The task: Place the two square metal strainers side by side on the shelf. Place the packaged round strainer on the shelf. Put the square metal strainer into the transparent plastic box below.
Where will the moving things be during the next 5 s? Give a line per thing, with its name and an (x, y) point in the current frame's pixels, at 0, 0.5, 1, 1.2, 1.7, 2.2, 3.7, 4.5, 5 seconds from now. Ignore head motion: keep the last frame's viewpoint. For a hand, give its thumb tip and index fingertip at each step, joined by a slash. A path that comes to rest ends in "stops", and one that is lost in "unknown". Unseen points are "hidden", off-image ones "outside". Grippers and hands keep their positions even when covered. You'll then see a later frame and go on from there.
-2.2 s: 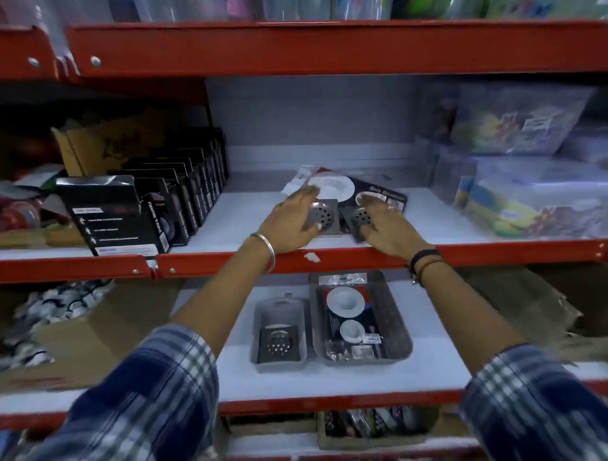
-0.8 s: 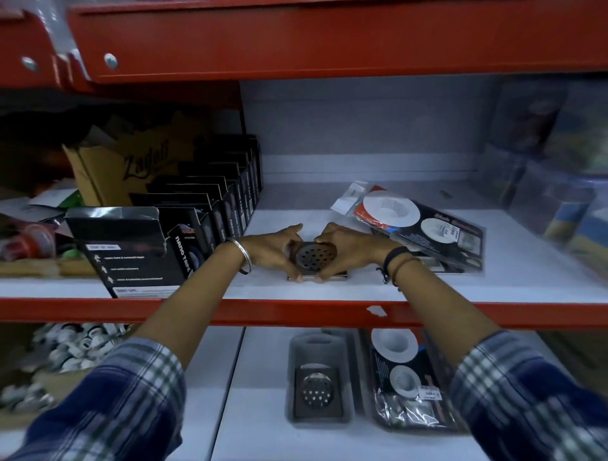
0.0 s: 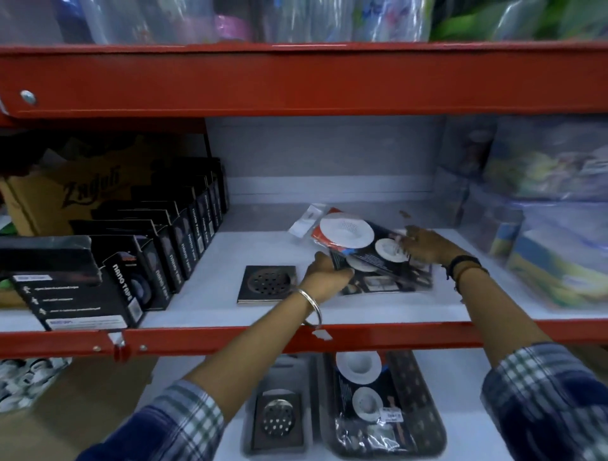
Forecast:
square metal strainer: (268, 282) (268, 282) (268, 282) (268, 282) (268, 282) (267, 282) (260, 421) (253, 429) (253, 429)
square metal strainer: hidden hidden hidden hidden hidden hidden (260, 289) (272, 281) (252, 374)
packaged round white strainers: (367, 244) (364, 236) (370, 257) (373, 265) (383, 262) stops
left hand: (352, 266)/(342, 264) (338, 234)/(324, 230) (342, 255)/(339, 260) (345, 268)/(345, 270) (259, 270)/(242, 244) (221, 296)/(215, 260) (220, 298)/(210, 259) (219, 301)/(211, 260) (217, 303)/(210, 262)
right hand: (393, 238)/(405, 229) (389, 234)/(407, 242) (391, 260)/(394, 267) (400, 274)/(403, 275) (311, 267)/(323, 235) (267, 302)/(272, 263) (264, 431)/(269, 382) (265, 300)/(269, 259) (252, 434)/(236, 346)

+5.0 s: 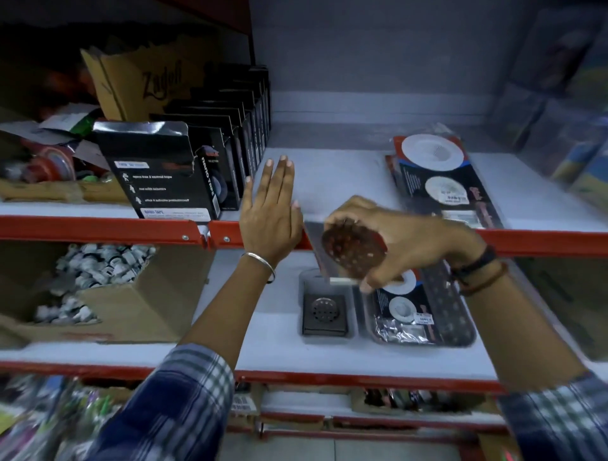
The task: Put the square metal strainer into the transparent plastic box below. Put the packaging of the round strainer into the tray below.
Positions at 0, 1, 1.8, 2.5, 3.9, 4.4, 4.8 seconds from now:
square metal strainer: (350, 249) (323, 312) (343, 321) stops
packaged round white strainers: (442, 179) (442, 179) (432, 176) (448, 227) (410, 312) stops
packaged round white strainers: hidden hidden hidden hidden (463, 193) (455, 161) (481, 259)
left hand: (293, 200)/(285, 161) (294, 198)/(287, 162) (430, 194)/(402, 163) (450, 294)/(433, 256) (445, 215)/(433, 209) (424, 176)/(407, 152) (449, 287)/(437, 262)
right hand: (357, 291)/(324, 232) (322, 309)/(326, 286) (474, 189)/(484, 195) (532, 262)/(532, 254) (505, 209)/(499, 202) (491, 165)/(494, 162) (536, 267)/(540, 251)

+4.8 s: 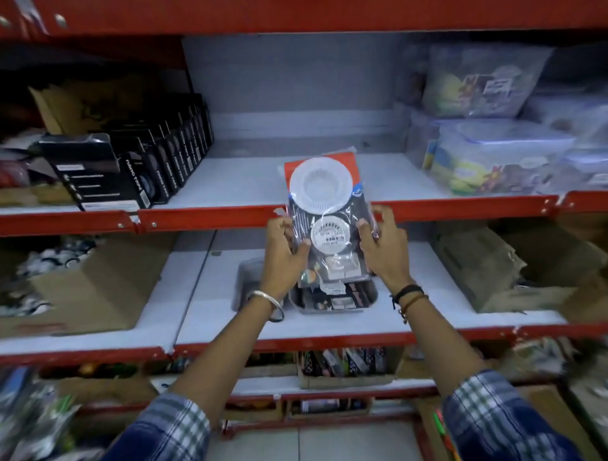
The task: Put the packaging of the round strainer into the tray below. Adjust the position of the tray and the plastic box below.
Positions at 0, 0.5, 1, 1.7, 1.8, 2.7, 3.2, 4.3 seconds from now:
square metal strainer: (264, 291) (264, 291) (264, 291) (261, 296) (263, 299) (272, 301) (261, 307) (261, 307)
packaged round white strainers: (327, 218) (332, 306) (330, 273) (329, 272) (329, 272) (329, 272) (328, 268) (327, 278)
small transparent plastic box: (250, 283) (250, 283) (250, 283) (260, 280) (261, 281) (259, 281) (260, 283) (260, 303)
gray rectangular tray: (333, 294) (333, 294) (333, 294) (333, 294) (333, 294) (331, 274) (332, 273) (331, 280)
left hand: (305, 239)/(294, 221) (315, 334)/(308, 323) (322, 293)/(315, 286) (252, 308)/(256, 273) (253, 311)/(258, 273) (268, 284)/(261, 256) (324, 285)/(312, 280) (244, 337)/(257, 327)
right hand: (363, 219)/(369, 209) (369, 324)/(372, 305) (357, 283)/(358, 278) (264, 302)/(263, 281) (265, 308)/(263, 282) (276, 278)/(280, 257) (345, 276)/(353, 260) (332, 325)/(325, 320)

